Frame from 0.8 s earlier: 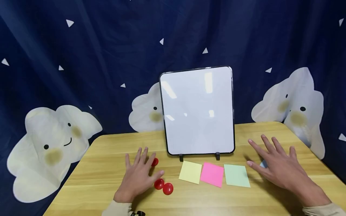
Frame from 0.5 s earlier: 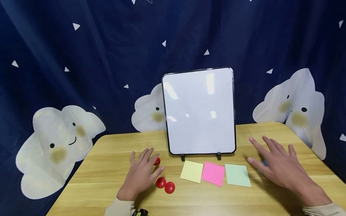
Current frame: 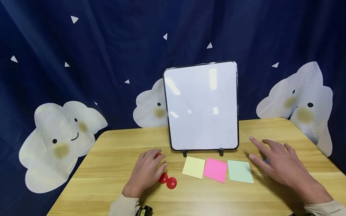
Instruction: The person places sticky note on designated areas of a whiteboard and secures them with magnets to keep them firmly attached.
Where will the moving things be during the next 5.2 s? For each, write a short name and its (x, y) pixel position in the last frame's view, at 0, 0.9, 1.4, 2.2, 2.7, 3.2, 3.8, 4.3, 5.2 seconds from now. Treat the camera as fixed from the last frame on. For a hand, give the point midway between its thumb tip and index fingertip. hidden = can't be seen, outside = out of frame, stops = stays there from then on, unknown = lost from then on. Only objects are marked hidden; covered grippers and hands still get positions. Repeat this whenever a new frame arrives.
blue sticky note pad: (269, 162) (269, 162) (269, 162) (269, 162) (269, 161) (269, 159) (254, 160) (239, 162) (234, 169)
left hand: (164, 162) (190, 165) (209, 167) (212, 169) (215, 173) (217, 173) (218, 174) (222, 168) (225, 173)
right hand: (250, 147) (253, 151) (260, 154) (265, 163) (269, 159) (271, 150) (258, 149) (246, 154) (240, 156)

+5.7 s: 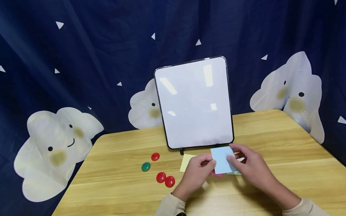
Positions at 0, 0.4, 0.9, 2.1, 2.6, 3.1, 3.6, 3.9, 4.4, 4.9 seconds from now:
blue sticky note pad: (224, 160) (224, 159) (222, 165) (225, 172) (227, 172) (232, 172) (242, 173) (248, 171) (252, 170) (264, 176)
blue sticky note: hidden hidden (222, 157) (228, 157) (233, 155) (237, 152) (245, 146) (253, 143) (269, 138) (269, 135)
left hand: (217, 163) (216, 163) (214, 161) (216, 167) (218, 168) (220, 170) (228, 169) (234, 167) (242, 167) (254, 171)
right hand: (228, 152) (222, 157) (224, 158) (234, 158) (237, 154) (241, 150) (253, 147) (264, 144) (274, 138) (275, 136)

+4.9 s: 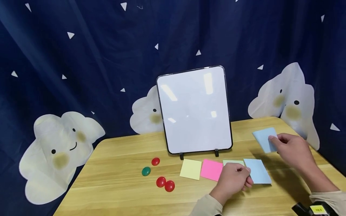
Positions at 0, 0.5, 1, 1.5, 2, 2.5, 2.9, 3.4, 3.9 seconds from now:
blue sticky note: (266, 140) (258, 141) (241, 147) (232, 153) (222, 159) (217, 162) (217, 162) (215, 165) (210, 164)
left hand: (252, 174) (258, 179) (240, 163) (219, 164) (214, 161) (211, 167) (209, 166) (205, 167) (199, 164)
right hand: (272, 140) (264, 142) (246, 147) (236, 155) (224, 162) (220, 168) (221, 167) (224, 155) (220, 156)

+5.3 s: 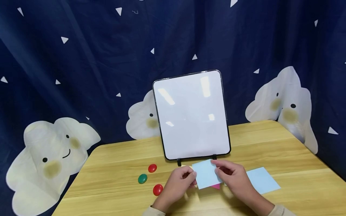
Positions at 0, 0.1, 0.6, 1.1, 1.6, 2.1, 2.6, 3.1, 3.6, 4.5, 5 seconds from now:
blue sticky note: (207, 174) (207, 175) (207, 174) (209, 174) (210, 174) (210, 174) (210, 174) (212, 174) (212, 173) (214, 172) (218, 154)
left hand: (196, 178) (195, 177) (196, 177) (195, 177) (186, 177) (167, 169) (159, 171) (166, 189) (167, 195) (169, 191) (169, 192)
right hand: (213, 167) (213, 167) (213, 166) (214, 166) (215, 167) (216, 166) (216, 165) (218, 166) (219, 165) (221, 163) (225, 147)

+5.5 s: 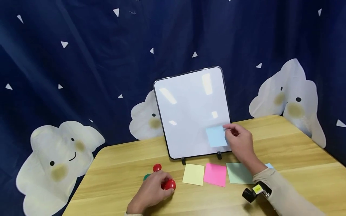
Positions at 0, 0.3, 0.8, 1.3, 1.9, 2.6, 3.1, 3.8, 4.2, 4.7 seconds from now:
blue sticky note: (217, 136) (215, 127) (214, 126) (215, 122) (216, 121) (215, 122) (217, 122) stops
round red magnet: (170, 185) (170, 184) (172, 177) (183, 168) (203, 147) (214, 130) (217, 128) (219, 125) stops
left hand: (172, 188) (173, 186) (174, 179) (186, 169) (205, 147) (214, 130) (215, 127) (217, 126) (217, 125) (219, 124)
right hand: (226, 129) (225, 121) (223, 120) (224, 118) (226, 118) (225, 120) (226, 122) (226, 124) stops

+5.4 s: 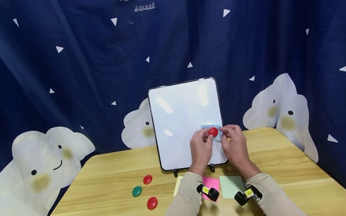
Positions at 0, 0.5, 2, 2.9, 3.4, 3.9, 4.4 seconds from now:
left hand: (211, 132) (211, 132) (210, 133) (203, 138) (193, 145) (188, 155) (185, 166)
right hand: (222, 133) (224, 134) (225, 135) (225, 135) (224, 135) (225, 136) (217, 155)

